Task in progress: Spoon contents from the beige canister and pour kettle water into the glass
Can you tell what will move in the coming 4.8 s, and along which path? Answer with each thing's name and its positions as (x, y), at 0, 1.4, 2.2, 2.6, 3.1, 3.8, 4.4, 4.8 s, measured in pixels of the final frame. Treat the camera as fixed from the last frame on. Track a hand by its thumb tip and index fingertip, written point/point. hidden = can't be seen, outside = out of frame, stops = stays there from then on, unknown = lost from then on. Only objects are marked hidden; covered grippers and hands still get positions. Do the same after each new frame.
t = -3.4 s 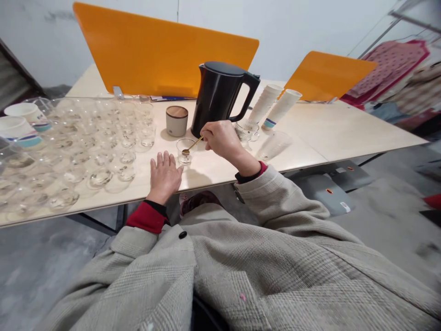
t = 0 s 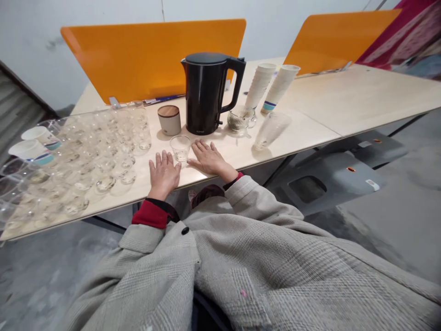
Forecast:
clear plastic cup: (181, 149) (181, 149) (181, 149) (181, 149) (181, 149) (181, 149) (169, 149) (146, 156)
left hand: (177, 163)/(169, 153) (178, 164)/(169, 154) (178, 164)/(169, 155) (178, 164)/(170, 155) (178, 164)/(170, 154) (178, 164)/(170, 154) (187, 183)/(186, 174) (187, 185)/(185, 176)
right hand: (187, 160)/(192, 145) (188, 161)/(191, 147) (188, 162)/(192, 148) (187, 163)/(191, 148) (189, 161)/(192, 147) (188, 161)/(192, 143) (164, 154)/(169, 141) (144, 160)/(151, 150)

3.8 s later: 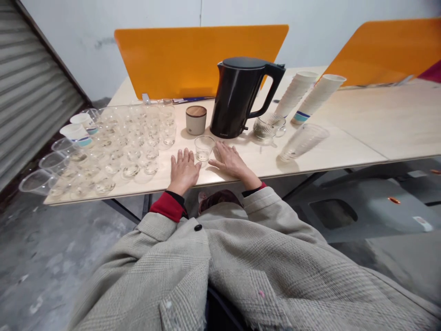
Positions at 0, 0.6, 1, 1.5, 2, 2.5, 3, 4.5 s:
clear plastic cup: (203, 148) (192, 146) (170, 149) (170, 149) (169, 147) stops
left hand: (199, 162)/(192, 152) (204, 182)/(204, 172) (205, 183)/(204, 174) (205, 182)/(204, 175) (204, 181)/(204, 175) (202, 181)/(204, 172) (203, 178)/(205, 169) (146, 233)/(148, 216)
right hand: (208, 160)/(214, 143) (187, 150)/(193, 138) (167, 153)/(175, 145) (167, 154)/(172, 144) (169, 154)/(172, 144) (177, 155)/(180, 138) (325, 132)/(329, 125) (282, 199)/(280, 199)

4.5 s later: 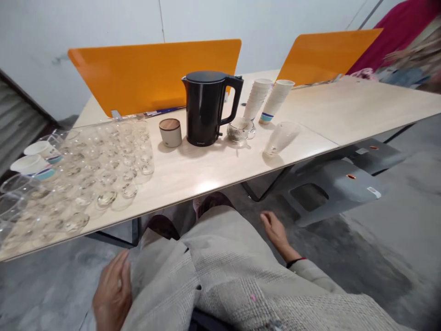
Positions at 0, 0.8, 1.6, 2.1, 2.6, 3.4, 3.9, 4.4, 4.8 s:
stack of clear plastic cups: (280, 141) (280, 141) (280, 141) (280, 141) (280, 141) (280, 141) (282, 135) (293, 133) (293, 134)

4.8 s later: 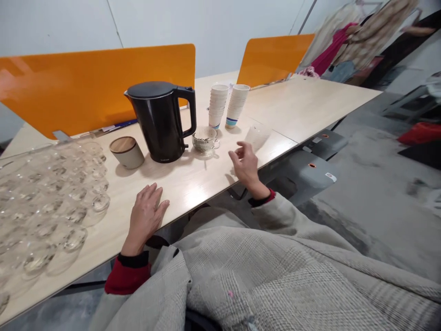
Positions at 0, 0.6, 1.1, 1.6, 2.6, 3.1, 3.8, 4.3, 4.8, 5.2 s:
ribbed glass mug: (205, 141) (214, 139) stops
black electric kettle: (158, 122) (158, 122) (158, 122) (161, 123) (170, 116) stops
beige canister: (128, 154) (128, 154) (128, 154) (128, 154) (128, 154) (130, 158) (131, 155) (144, 155) (143, 151) (143, 151)
round wooden lid: (123, 144) (123, 144) (123, 144) (123, 144) (123, 144) (125, 147) (127, 145) (140, 144) (139, 141) (139, 141)
right hand: (230, 152)/(236, 145) (225, 141)/(226, 148) (190, 161)/(189, 159) (163, 162)/(150, 164) (167, 158)/(157, 150) (128, 164)/(136, 138) (122, 161)/(132, 137) (134, 158)/(147, 140) (191, 155)/(192, 149) (267, 131)/(262, 132)

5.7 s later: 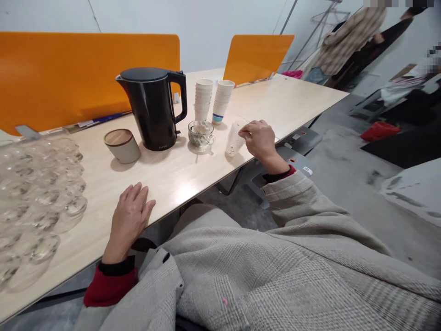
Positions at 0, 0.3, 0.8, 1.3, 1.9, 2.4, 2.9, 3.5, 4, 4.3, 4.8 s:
clear plastic cup: (238, 134) (233, 135) (233, 135) (224, 139) (223, 139) (201, 140) (140, 173) (135, 172) stops
stack of clear plastic cups: (234, 143) (230, 144) (229, 145) (221, 149) stops
beige canister: (123, 149) (123, 149) (123, 149) (123, 149) (123, 149) (123, 149) (123, 149) (123, 149) (123, 153) (122, 147) (140, 183)
round wooden lid: (118, 137) (118, 137) (118, 137) (118, 137) (118, 137) (118, 137) (118, 137) (118, 137) (119, 142) (117, 136) (136, 174)
left hand: (152, 200)/(150, 190) (153, 201)/(151, 190) (153, 201)/(150, 190) (152, 201)/(150, 190) (153, 201)/(150, 191) (149, 201)/(148, 194) (136, 205)/(138, 199) (139, 206)/(139, 200) (139, 205)/(139, 200) (140, 205)/(139, 199) (124, 209)/(120, 197)
right hand: (241, 134)/(236, 137) (235, 135)/(230, 139) (236, 136)/(232, 139) (228, 139)/(223, 143) (232, 135)/(226, 138) (210, 136)/(208, 143) (139, 170)/(140, 176) (140, 159)/(127, 146) (113, 155)/(112, 135) (114, 149)/(111, 126) (134, 192)/(120, 150)

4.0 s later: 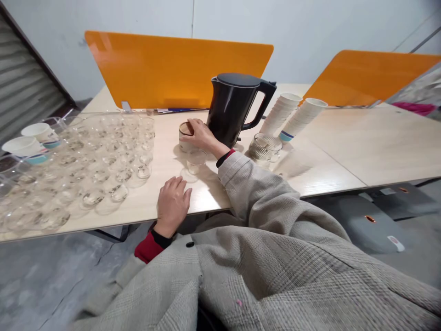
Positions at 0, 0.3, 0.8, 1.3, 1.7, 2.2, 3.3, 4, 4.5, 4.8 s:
long gold spoon: (269, 149) (269, 149) (269, 149) (269, 149) (269, 149) (269, 149) hidden (222, 176) (214, 179) (216, 180)
beige canister: (187, 139) (189, 134) (211, 171) (195, 188) (192, 188) (200, 186) stops
round wooden lid: (188, 129) (190, 123) (219, 162) (200, 181) (198, 184) (242, 163) (246, 170) stops
left hand: (189, 189)/(189, 184) (189, 189)/(189, 184) (183, 187)/(180, 175) (198, 202)/(189, 174) (200, 197)/(188, 171) (210, 200)/(189, 172) (206, 200)/(188, 170) (208, 204)/(190, 170) stops
right hand: (180, 138)/(184, 121) (183, 134)/(188, 113) (204, 176)/(211, 136) (187, 194)/(195, 163) (183, 191)/(190, 166) (228, 164)/(237, 149) unknown

